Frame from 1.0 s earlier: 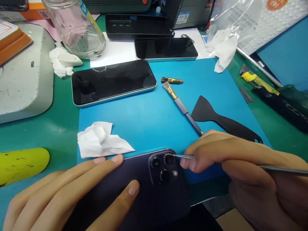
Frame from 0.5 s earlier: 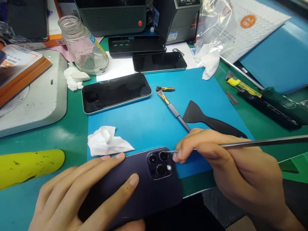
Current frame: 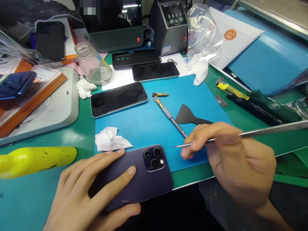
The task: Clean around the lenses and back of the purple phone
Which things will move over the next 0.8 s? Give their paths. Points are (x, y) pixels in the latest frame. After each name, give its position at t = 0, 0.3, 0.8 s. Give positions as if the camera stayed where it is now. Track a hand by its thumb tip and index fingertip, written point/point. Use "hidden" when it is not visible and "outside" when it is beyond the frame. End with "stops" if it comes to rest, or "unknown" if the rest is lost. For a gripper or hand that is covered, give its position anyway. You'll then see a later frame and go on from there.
metal tweezers: (243, 135) (269, 132) (294, 156)
purple phone: (130, 180) (132, 177) (139, 178)
left hand: (126, 189)/(129, 169) (133, 192)/(132, 166) (158, 203)/(149, 173)
right hand: (214, 126)/(192, 150) (242, 122)/(205, 132) (258, 142)/(219, 167)

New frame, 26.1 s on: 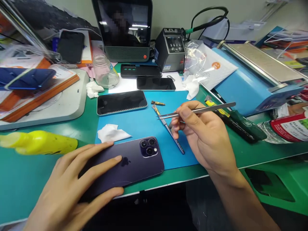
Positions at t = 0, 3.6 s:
metal tweezers: (197, 111) (175, 142)
right hand: (184, 104)/(179, 113) (151, 151)/(153, 155)

